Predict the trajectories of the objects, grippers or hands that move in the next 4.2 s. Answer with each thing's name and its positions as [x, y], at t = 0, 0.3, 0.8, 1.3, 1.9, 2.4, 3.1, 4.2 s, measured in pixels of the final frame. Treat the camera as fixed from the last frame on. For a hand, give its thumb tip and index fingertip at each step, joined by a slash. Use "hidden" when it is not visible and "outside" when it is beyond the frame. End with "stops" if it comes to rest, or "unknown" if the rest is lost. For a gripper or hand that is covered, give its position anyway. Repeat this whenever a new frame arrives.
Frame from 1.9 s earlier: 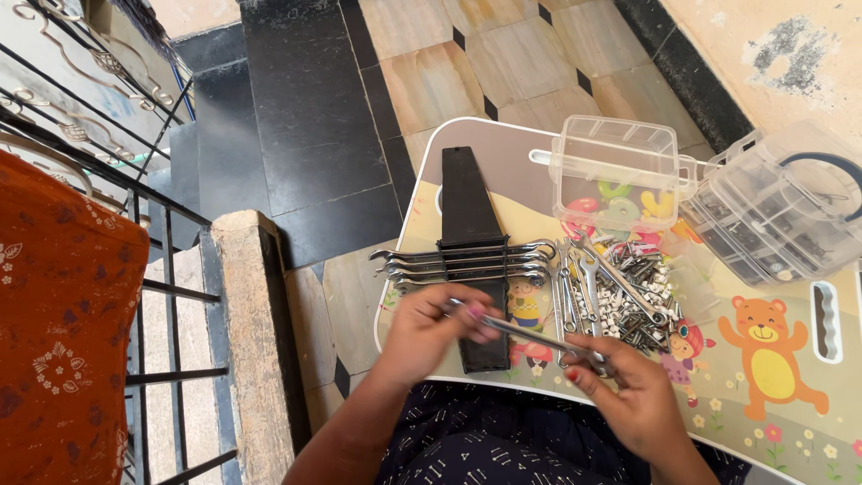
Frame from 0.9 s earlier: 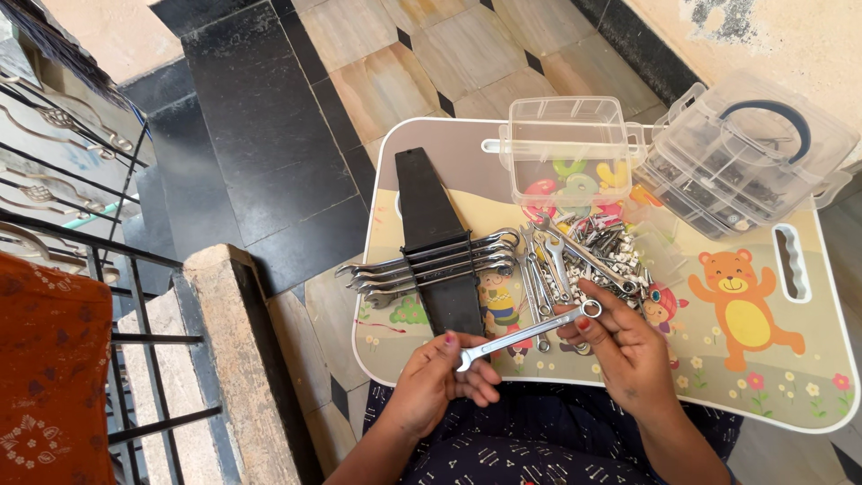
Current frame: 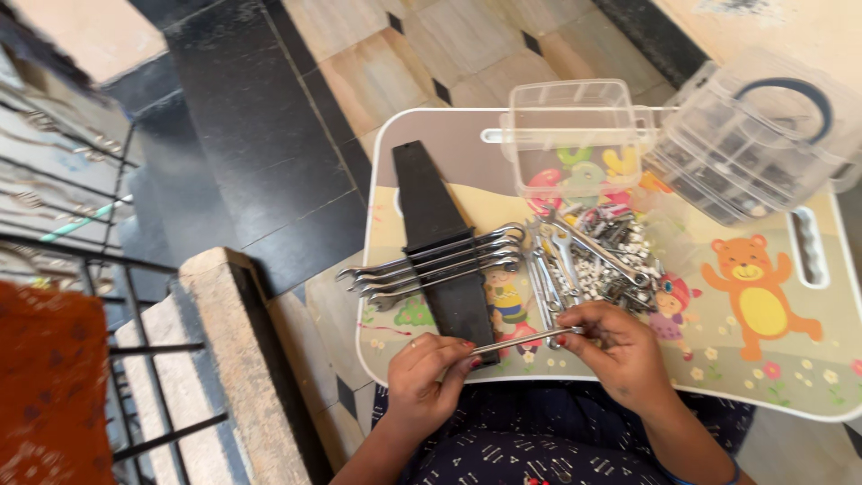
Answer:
silver combination wrench: [519, 341] [536, 353] [554, 347] [530, 325] [526, 317] [528, 313] [530, 311] [656, 284]
silver combination wrench: [593, 247] [593, 247] [593, 247] [593, 247] [593, 247] [590, 256] [591, 248] [763, 270]
left hand: [472, 359]/[467, 353] [494, 367]/[485, 360] [507, 367]/[506, 355] [499, 348]/[498, 335] [494, 335]/[496, 325] [494, 332]/[496, 321] [493, 333]/[495, 322] [615, 286]/[622, 281]
right hand: [568, 339]/[565, 323] [583, 352]/[584, 333] [627, 358]/[630, 327] [718, 368]/[722, 336] [683, 379]/[678, 344] [614, 294]/[622, 266] [624, 279]/[627, 267] [755, 315]/[748, 310]

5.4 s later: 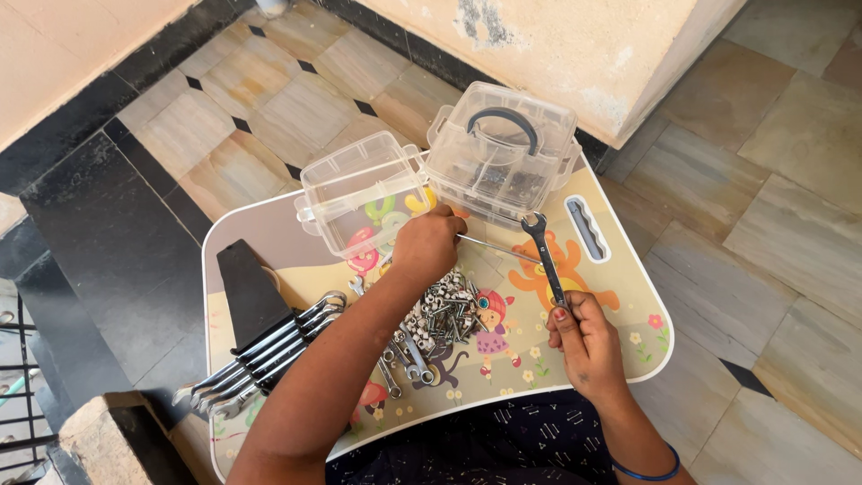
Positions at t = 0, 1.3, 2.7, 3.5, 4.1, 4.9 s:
silver combination wrench: [493, 247] [454, 272] [492, 268] [332, 362] [330, 365] [395, 375]
silver combination wrench: [550, 269] [373, 353] [257, 357] [302, 396] [336, 386] [397, 399]
left hand: [454, 240]/[463, 235] [298, 363]/[323, 353] [204, 349]/[219, 345] [258, 377]/[278, 346] [283, 365]/[291, 346] [351, 386]/[354, 376]
right hand: [558, 309]/[553, 307] [450, 353]/[440, 325] [549, 287]/[554, 292] [405, 363]/[406, 356] [429, 372]/[417, 353] [481, 348]/[480, 315]

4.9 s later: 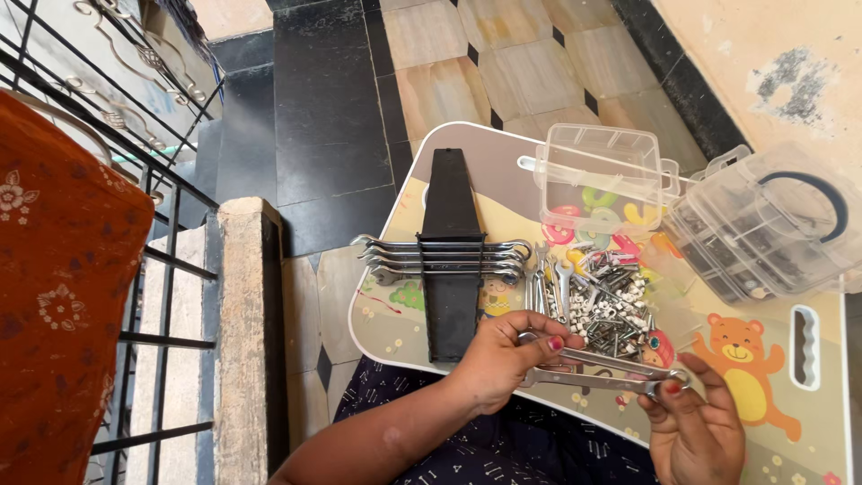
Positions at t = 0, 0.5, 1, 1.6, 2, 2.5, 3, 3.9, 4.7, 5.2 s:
silver combination wrench: [603, 360] [594, 347] [559, 351] [465, 300] [454, 262] [449, 259] [449, 261] [439, 266] stops
silver combination wrench: [590, 381] [635, 430] hidden hidden hidden hidden hidden hidden hidden hidden
left hand: [558, 343]/[565, 336] [536, 332]/[549, 328] [496, 335]/[511, 330] [419, 304]/[422, 292] [417, 274]/[417, 265] [417, 270]/[414, 257] [415, 273]/[412, 262] [394, 284]/[394, 267] [395, 275]/[394, 261] [399, 275]/[398, 264]
right hand: [675, 388]/[685, 357] [719, 383]/[716, 384] [653, 375]/[641, 354] [530, 324]/[530, 309] [510, 271]/[516, 259] [507, 270]/[514, 259] [505, 268]/[508, 260] [499, 276]/[503, 268] [510, 276]/[502, 267] [512, 280]/[505, 269]

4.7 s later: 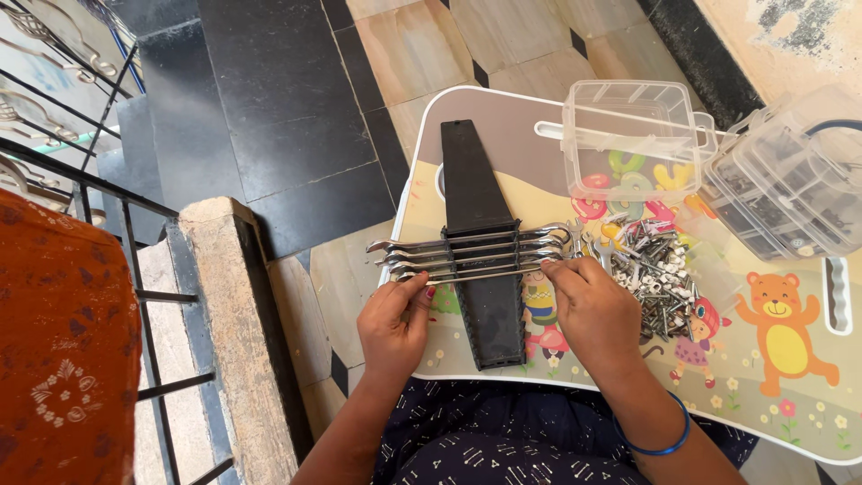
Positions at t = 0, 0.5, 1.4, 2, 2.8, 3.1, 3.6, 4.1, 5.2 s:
left hand: [428, 290]/[426, 275] [433, 289]/[431, 278] [438, 289]/[430, 275] [438, 290]/[432, 276] [490, 319]/[465, 286] [488, 319]/[465, 284] [486, 319]/[458, 283] [483, 317]/[459, 290] [506, 322]/[495, 304]
right hand: [554, 276]/[545, 268] [556, 281]/[548, 269] [553, 278]/[554, 274] [549, 283]/[550, 277] [519, 290]/[533, 285] [520, 290]/[530, 284] [517, 296]/[535, 284] [525, 302]/[537, 273] [621, 257]/[605, 240]

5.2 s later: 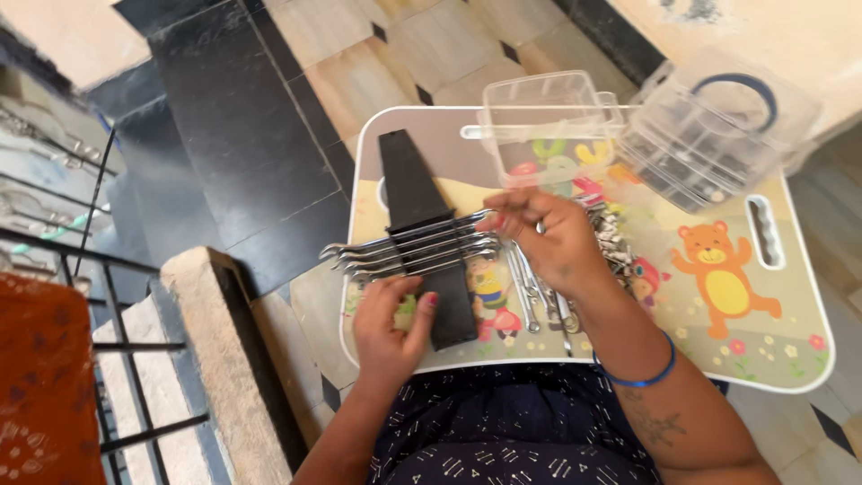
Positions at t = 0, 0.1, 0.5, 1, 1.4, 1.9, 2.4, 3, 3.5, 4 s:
silver combination wrench: [556, 299] [556, 298] [591, 244] [555, 216] [559, 202] [533, 221] [463, 259] [419, 272] stops
left hand: [431, 296]/[417, 281] [497, 311]/[488, 279] [564, 310]/[560, 273] [503, 216]/[515, 218] [511, 208]/[510, 183] [492, 222]/[487, 198] [412, 270]/[402, 248] [374, 294]/[361, 286] [373, 303]/[364, 291] [369, 295]/[358, 276]
right hand: [505, 213]/[494, 203] [548, 185]/[531, 183] [643, 154]/[604, 158] [603, 223]/[592, 195] [609, 211]/[607, 191] [584, 237]/[577, 221] [531, 265]/[527, 241] [482, 268]/[480, 253] [478, 279]/[477, 250] [485, 271]/[483, 260]

